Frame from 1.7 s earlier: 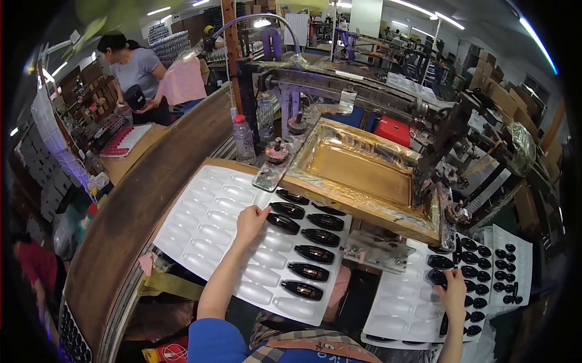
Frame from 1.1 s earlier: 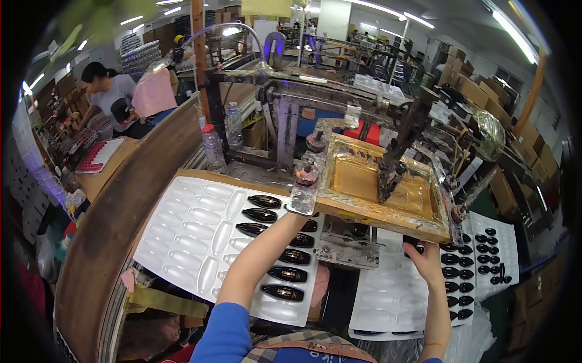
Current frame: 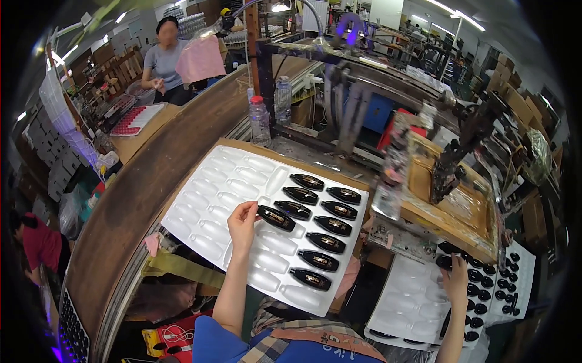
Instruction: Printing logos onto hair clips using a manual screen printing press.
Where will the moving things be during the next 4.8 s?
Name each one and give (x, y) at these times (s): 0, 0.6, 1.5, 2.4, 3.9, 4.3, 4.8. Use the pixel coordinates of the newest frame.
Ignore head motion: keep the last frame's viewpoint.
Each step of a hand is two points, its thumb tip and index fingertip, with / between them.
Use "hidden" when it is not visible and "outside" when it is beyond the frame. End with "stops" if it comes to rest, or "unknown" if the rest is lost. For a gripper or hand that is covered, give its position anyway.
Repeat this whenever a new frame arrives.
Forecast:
black oval hair clip: (276, 218) (285, 226) stops
black oval hair clip: hidden hidden hidden (279, 247) (301, 298) stops
black oval hair clip: (445, 262) (461, 264) (442, 241) hidden hidden hidden hidden
left hand: (255, 206)/(257, 203) (270, 213)/(269, 210) (385, 171)/(389, 166) (254, 231)/(258, 226) (283, 285)/(277, 289) (285, 261)/(280, 260) (383, 191)/(385, 186)
right hand: (445, 272)/(455, 254) (455, 272)/(467, 262) (432, 248)/(448, 228) (398, 232)/(411, 212) (462, 274)/(478, 256) (447, 256)/(455, 241) (442, 264)/(457, 244)

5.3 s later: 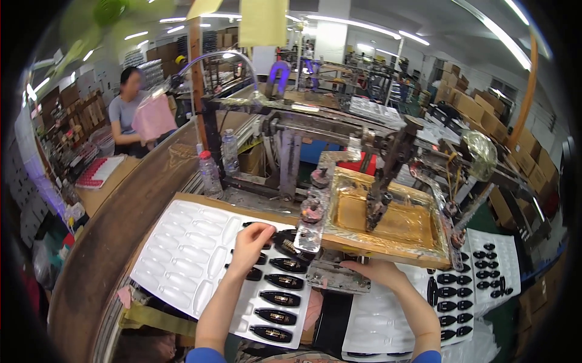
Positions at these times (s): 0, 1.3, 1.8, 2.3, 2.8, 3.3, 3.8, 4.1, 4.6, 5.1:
black oval hair clip: (287, 243) (223, 290) stops
black oval hair clip: hidden hidden hidden (237, 279) (212, 289) (232, 305) hidden hidden hidden hidden
black oval hair clip: hidden (426, 248) (398, 249) (359, 250) hidden hidden hidden hidden hidden (307, 215)
black oval hair clip: hidden hidden hidden hidden (425, 330) (431, 327) (430, 324) (436, 317) (429, 307) (404, 263)
left hand: (271, 229)/(274, 231) (312, 234)/(315, 227) (347, 214)/(351, 197) (226, 260)/(231, 257) (191, 280)/(195, 279) (213, 296)/(215, 296) (215, 297)/(213, 293) (231, 272)/(230, 267) (340, 228)/(347, 219) (327, 205)/(332, 202)
right hand: (344, 268)/(353, 244) (417, 262)/(422, 248) (392, 260)/(400, 241) (353, 263)/(362, 241) (424, 295)/(433, 273) (425, 341)/(442, 331) (428, 332)/(442, 319) (432, 324)/(444, 314) (434, 307)/(439, 293) (402, 273)/(414, 253)

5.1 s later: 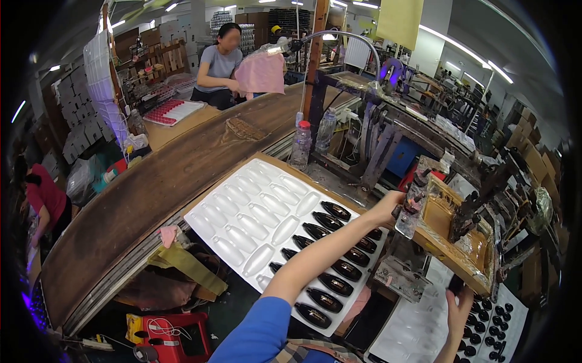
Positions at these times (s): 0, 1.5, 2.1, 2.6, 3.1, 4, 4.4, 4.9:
black oval hair clip: (397, 211) (276, 291) hidden hidden (282, 290) stops
black oval hair clip: (456, 284) hidden hidden hidden hidden (316, 203) stops
left hand: (415, 208)/(418, 207) (256, 279)/(257, 275) (354, 251)/(357, 248) (405, 231)/(409, 223) (390, 199)/(392, 197) (288, 205)/(287, 203) (356, 219)/(358, 213) (405, 203)/(406, 200)
right hand: (447, 294)/(462, 280) (450, 343)/(461, 335) (449, 335)/(465, 332) (455, 332)/(462, 331) (430, 275)/(435, 267) (462, 303)/(467, 300) (467, 299)/(476, 293) (427, 274)/(437, 261)

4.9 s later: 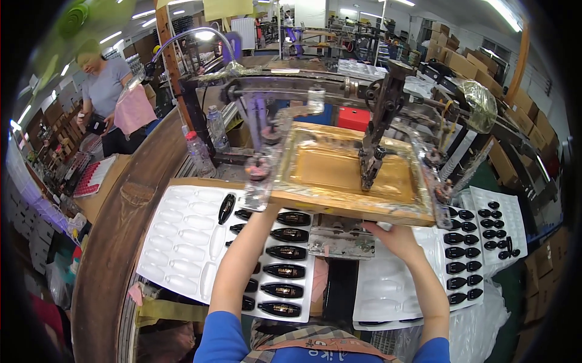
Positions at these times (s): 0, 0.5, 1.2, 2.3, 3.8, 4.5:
black oval hair clip: hidden hidden hidden (200, 261) hidden (210, 280)
black oval hair clip: hidden (454, 297) (462, 296) hidden (274, 185) (210, 195)
left hand: (308, 168)/(310, 163) (191, 234)/(193, 234) (206, 248)/(202, 249) (177, 258)/(178, 259) (257, 165)/(262, 157) (199, 186)/(191, 188)
right hand: (368, 228)/(374, 210) (425, 248)/(433, 227) (456, 296)/(463, 290) (368, 236)/(379, 213) (356, 227)/(362, 207) (453, 265)/(464, 261)

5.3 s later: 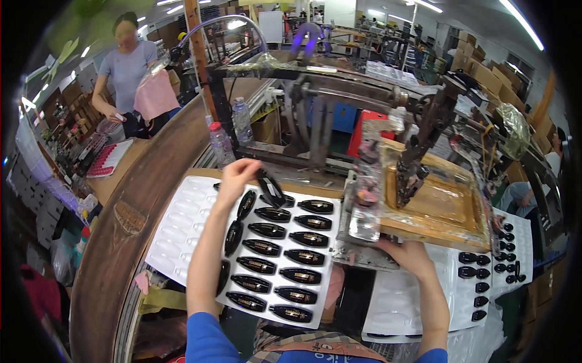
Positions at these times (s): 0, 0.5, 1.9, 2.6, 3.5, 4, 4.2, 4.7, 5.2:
black oval hair clip: (270, 188) (222, 201) stops
black oval hair clip: (467, 272) (467, 272) hidden hidden (207, 233) stops
black oval hair clip: (467, 258) (467, 258) (468, 256) (424, 247) hidden hidden hidden (195, 244) (200, 249)
black oval hair clip: hidden hidden hidden hidden (469, 231) (431, 246) hidden hidden hidden
left hand: (257, 165)/(260, 167) (208, 192)/(204, 196) (201, 202)/(200, 211) (344, 191)/(344, 178) (194, 217)/(192, 212) (355, 198)/(359, 188) (327, 173)/(335, 171) (180, 229)/(183, 235) (195, 224)/(187, 229)
right hand: (383, 249)/(390, 229) (461, 274)/(475, 269) (459, 252)/(470, 251) (409, 245)/(418, 223) (461, 242)/(471, 237) (424, 251)/(432, 234) (384, 240)/(392, 220) (456, 225)/(463, 218) (462, 227)/(469, 222)

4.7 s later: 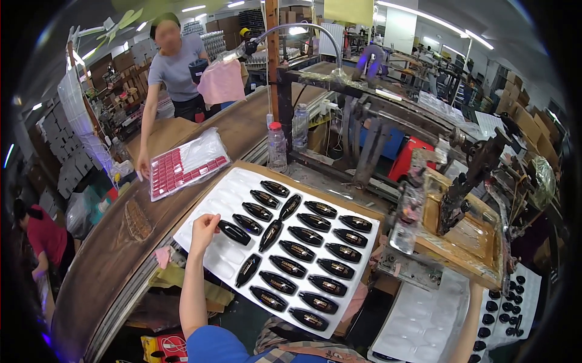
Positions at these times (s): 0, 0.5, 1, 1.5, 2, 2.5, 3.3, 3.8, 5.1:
black oval hair clip: hidden hidden hidden (267, 232) (223, 248) stops
black oval hair clip: hidden (485, 269) (445, 278) hidden hidden hidden hidden (302, 243) (217, 261)
black oval hair clip: hidden hidden (472, 358) (472, 358) (472, 358) (471, 358) (456, 282) hidden hidden
black oval hair clip: hidden hidden hidden hidden hidden (481, 344) (481, 344) (481, 344) (483, 326)
left hand: (219, 215)/(220, 221) (236, 214)/(226, 216) (400, 208)/(406, 203) (249, 213)/(250, 205) (206, 236)/(206, 229) (207, 233)/(209, 227) (397, 215)/(402, 206) (285, 219)/(291, 209) (279, 226)/(276, 225)
right hand: (476, 267)/(483, 261) (481, 270)/(488, 266) (438, 282)/(448, 267) (411, 260)/(418, 248) (450, 289)/(463, 270) (466, 357)/(477, 354) (446, 290)/(457, 277) (419, 280)/(432, 263) (485, 331)/(488, 324)

